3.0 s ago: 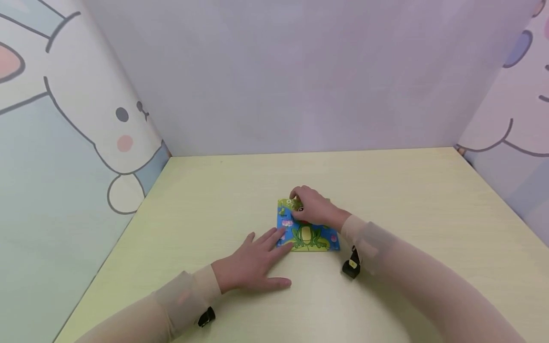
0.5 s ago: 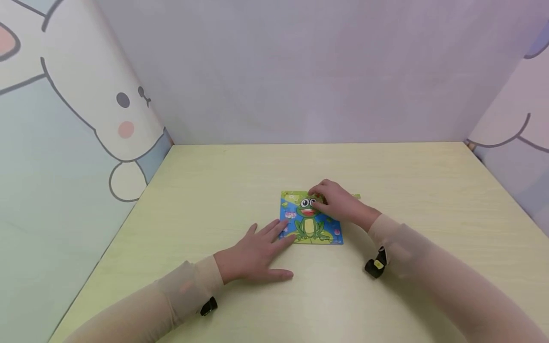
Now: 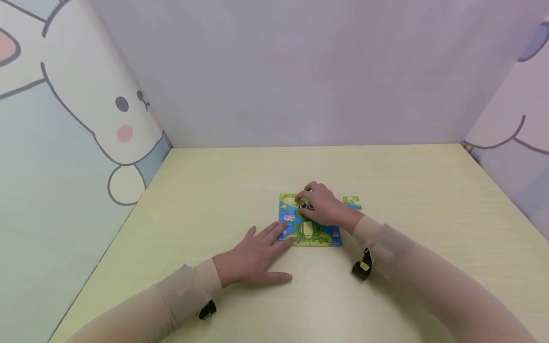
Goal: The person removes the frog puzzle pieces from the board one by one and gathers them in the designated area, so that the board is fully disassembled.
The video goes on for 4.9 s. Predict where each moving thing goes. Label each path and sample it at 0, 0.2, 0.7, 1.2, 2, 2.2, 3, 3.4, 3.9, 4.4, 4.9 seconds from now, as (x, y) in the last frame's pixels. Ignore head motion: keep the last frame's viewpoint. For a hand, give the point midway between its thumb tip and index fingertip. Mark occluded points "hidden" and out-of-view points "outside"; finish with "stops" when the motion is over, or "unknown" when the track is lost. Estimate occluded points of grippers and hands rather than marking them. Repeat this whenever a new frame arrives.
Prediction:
frog eyes puzzle piece: (305, 203) (305, 203) (306, 203) (307, 202) (307, 202) (306, 200) (304, 199) (309, 184) (363, 186) (385, 197) (385, 197)
right hand: (298, 208) (297, 209) (298, 208) (299, 207) (308, 200) (308, 198) (306, 196) (313, 180) (366, 181) (393, 185) (367, 181)

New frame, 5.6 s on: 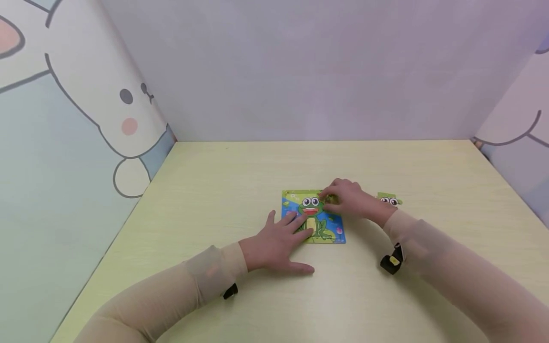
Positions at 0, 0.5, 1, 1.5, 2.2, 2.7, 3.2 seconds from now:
apple tree corner puzzle piece: (329, 199) (329, 199) (330, 199) (329, 195) (345, 194) (408, 200) (419, 206)
right hand: (323, 206) (323, 208) (323, 208) (324, 197) (340, 189) (407, 192) (422, 191)

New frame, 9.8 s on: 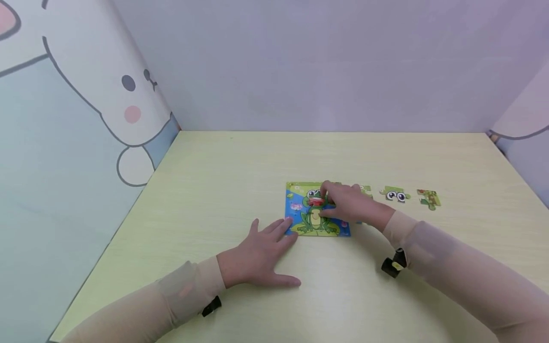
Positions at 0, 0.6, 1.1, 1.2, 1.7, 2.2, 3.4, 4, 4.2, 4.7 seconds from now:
frog mouth puzzle piece: (316, 205) (316, 204) (315, 204) (315, 203) (353, 201) (398, 219) hidden hidden hidden hidden
right hand: (322, 209) (322, 206) (321, 201) (321, 200) (361, 197) (409, 215) (351, 211) (328, 210) stops

